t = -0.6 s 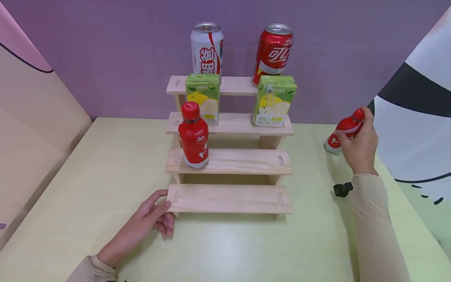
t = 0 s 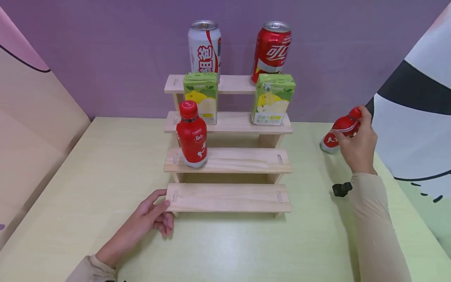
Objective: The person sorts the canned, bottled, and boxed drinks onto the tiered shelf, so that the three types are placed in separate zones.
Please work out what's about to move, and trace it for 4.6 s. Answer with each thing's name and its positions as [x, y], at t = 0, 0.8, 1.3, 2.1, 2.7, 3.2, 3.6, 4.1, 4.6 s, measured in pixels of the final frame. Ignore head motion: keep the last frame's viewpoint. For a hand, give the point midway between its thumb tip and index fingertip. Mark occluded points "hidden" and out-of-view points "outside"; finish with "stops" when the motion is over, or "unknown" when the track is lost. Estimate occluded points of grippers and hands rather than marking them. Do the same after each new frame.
red bottle with red cap: [340, 131] [331, 127] [330, 122] [326, 121] [317, 127] [291, 137] [280, 138] stops
right hand: [349, 117] [341, 117] [340, 112] [336, 111] [329, 121] [304, 130] [292, 131] stops

